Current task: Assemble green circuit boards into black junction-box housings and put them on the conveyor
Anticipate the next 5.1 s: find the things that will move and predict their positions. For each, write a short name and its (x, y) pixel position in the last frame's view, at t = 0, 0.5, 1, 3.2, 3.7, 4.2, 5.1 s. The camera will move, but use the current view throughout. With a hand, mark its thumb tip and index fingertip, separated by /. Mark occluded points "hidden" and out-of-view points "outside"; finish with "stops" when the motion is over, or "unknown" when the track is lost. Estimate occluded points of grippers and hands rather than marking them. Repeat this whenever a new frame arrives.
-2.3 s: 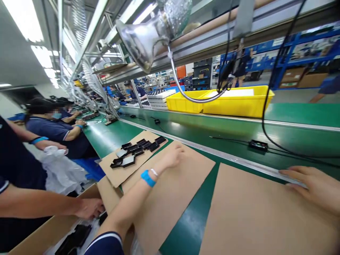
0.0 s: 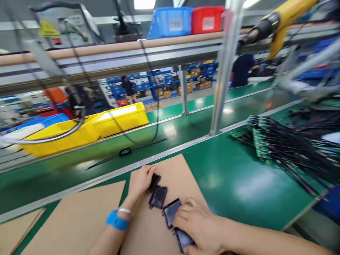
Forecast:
black junction-box housing: (172, 212) hidden hidden hidden hidden (164, 215) (164, 215)
black junction-box housing: (184, 238) hidden hidden hidden hidden (174, 232) (174, 232)
green circuit board with cables: hidden hidden (259, 129) (182, 187) (190, 203) (200, 221) (175, 208)
green circuit board with cables: hidden hidden hidden hidden hidden (197, 241) (197, 254)
right hand: (184, 252)/(176, 230) (201, 186)/(196, 178) (251, 149)/(275, 125) (183, 208)/(177, 193) (187, 212)/(180, 209) (205, 227)/(192, 216) (174, 214)/(185, 212)

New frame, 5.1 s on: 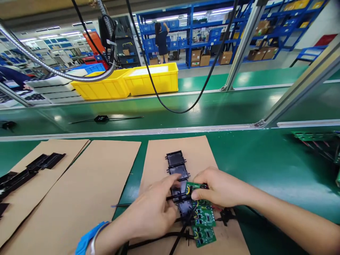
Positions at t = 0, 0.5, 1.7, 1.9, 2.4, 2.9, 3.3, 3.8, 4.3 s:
black junction-box housing: (180, 191) (180, 191) (180, 187) (180, 187) (181, 188) (183, 188) (182, 185) stops
green circuit board with cables: (195, 191) (180, 180) (179, 187) (179, 187) (179, 188) (183, 189) (183, 185) stops
left hand: (177, 206)/(183, 179) (179, 181)/(173, 185) (164, 192)/(169, 195) (166, 191)/(170, 194) (163, 192)/(167, 193) (166, 187)/(169, 189) (171, 197)/(187, 192) (176, 198)/(184, 194) (176, 199)/(184, 195)
right hand: (193, 195)/(207, 200) (192, 177)/(185, 176) (186, 184)/(185, 187) (186, 184)/(185, 186) (182, 187)/(182, 186) (177, 192)/(176, 181) (202, 179)/(199, 178) (196, 181)/(201, 189) (195, 183)/(201, 190)

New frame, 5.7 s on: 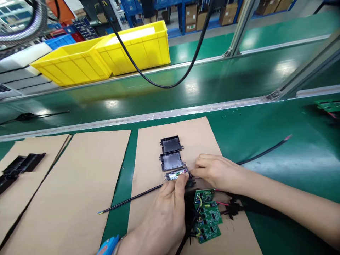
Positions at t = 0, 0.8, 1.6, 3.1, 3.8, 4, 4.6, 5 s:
black junction-box housing: (172, 161) (172, 161) (172, 161) (183, 175) (184, 177) (181, 173) stops
black junction-box housing: (178, 177) (106, 103) stops
green circuit board with cables: (178, 176) (106, 102) stops
green circuit board with cables: (204, 198) (204, 198) (185, 181) (183, 175) (185, 178) (181, 172) stops
left hand: (175, 199)/(185, 175) (156, 116)/(155, 107) (184, 181)/(184, 178) (164, 178)/(169, 180) (163, 177)/(168, 177) (168, 188)/(176, 184) (175, 185)/(183, 180) (177, 186)/(183, 182)
right hand: (200, 174)/(196, 178) (199, 103)/(197, 99) (197, 174)/(190, 168) (187, 167)/(184, 176) (176, 177)/(175, 166) (181, 187)/(179, 164) (191, 185)/(185, 170) (204, 170)/(200, 175)

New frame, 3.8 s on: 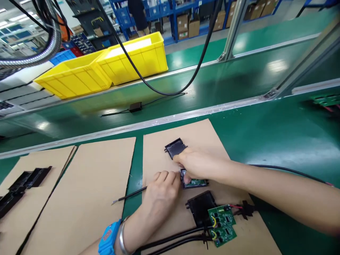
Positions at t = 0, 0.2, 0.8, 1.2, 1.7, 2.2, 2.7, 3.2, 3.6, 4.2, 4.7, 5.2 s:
black junction-box housing: (175, 148) (175, 148) (175, 148) (175, 148) (175, 148) (175, 148) (175, 148) (175, 148) (175, 148) (175, 148) (175, 148) (191, 175)
black junction-box housing: (194, 179) (190, 175) (189, 174) (189, 174) (190, 174) (198, 174) (200, 177) (203, 177) (205, 173) (198, 180) (175, 99) (175, 99)
green circuit board with cables: (194, 180) (190, 175) (190, 174) (191, 175) (190, 174) (197, 174) (200, 176) (204, 177) (205, 174) (198, 180) (175, 98) (175, 98)
green circuit board with cables: (222, 217) (222, 217) (222, 217) (222, 217) (222, 217) (222, 217) (222, 217) (222, 217) (222, 217) (222, 217) (222, 217) (218, 206)
left hand: (173, 181)/(177, 180) (180, 192)/(186, 187) (186, 188)/(193, 183) (188, 189)/(193, 185) (185, 189)/(200, 172) (184, 192)/(200, 175) (184, 196)/(200, 173) (185, 194)/(200, 171) (191, 193)/(199, 180) (171, 187)/(171, 186) (165, 118)/(163, 111) (206, 202)/(197, 167)
right hand: (185, 180)/(183, 169) (192, 189)/(188, 167) (201, 187)/(194, 172) (213, 170)/(210, 176) (209, 170)/(212, 178) (208, 173)/(213, 180) (212, 172)/(205, 175) (208, 173)/(205, 173) (207, 173)/(208, 177) (224, 166)/(220, 166) (204, 107)/(201, 104) (224, 203)/(229, 210)

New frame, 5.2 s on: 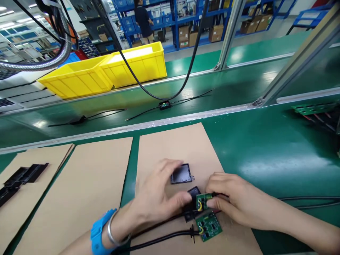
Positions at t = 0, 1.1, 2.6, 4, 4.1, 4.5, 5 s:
green circuit board with cables: (205, 203) (181, 174) (178, 178) (179, 177) (181, 180) (182, 175) (181, 174)
left hand: (192, 197)/(186, 166) (177, 187)/(177, 167) (178, 190)/(175, 170) (163, 182)/(169, 178) (162, 183)/(170, 179) (172, 191)/(179, 186) (177, 188)/(188, 186)
right hand: (209, 199)/(213, 205) (186, 175)/(180, 167) (183, 175)/(184, 177) (177, 178)/(176, 171) (172, 179)/(174, 169) (182, 184)/(182, 169) (192, 187)/(186, 169)

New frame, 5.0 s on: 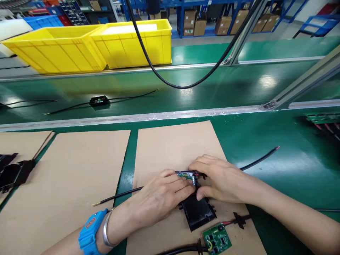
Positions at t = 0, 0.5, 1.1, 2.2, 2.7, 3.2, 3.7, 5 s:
left hand: (184, 195)/(196, 193) (180, 191)/(195, 188) (184, 195)/(199, 185) (173, 197)/(176, 176) (185, 194)/(195, 187) (184, 197)/(194, 188) (185, 199)/(194, 186) (176, 196)/(189, 176)
right hand: (200, 195)/(194, 173) (214, 181)/(201, 186) (207, 179)/(202, 180) (216, 176)/(210, 173) (208, 174)/(202, 180) (209, 176)/(202, 180) (205, 180)/(204, 182) (209, 177)/(204, 174)

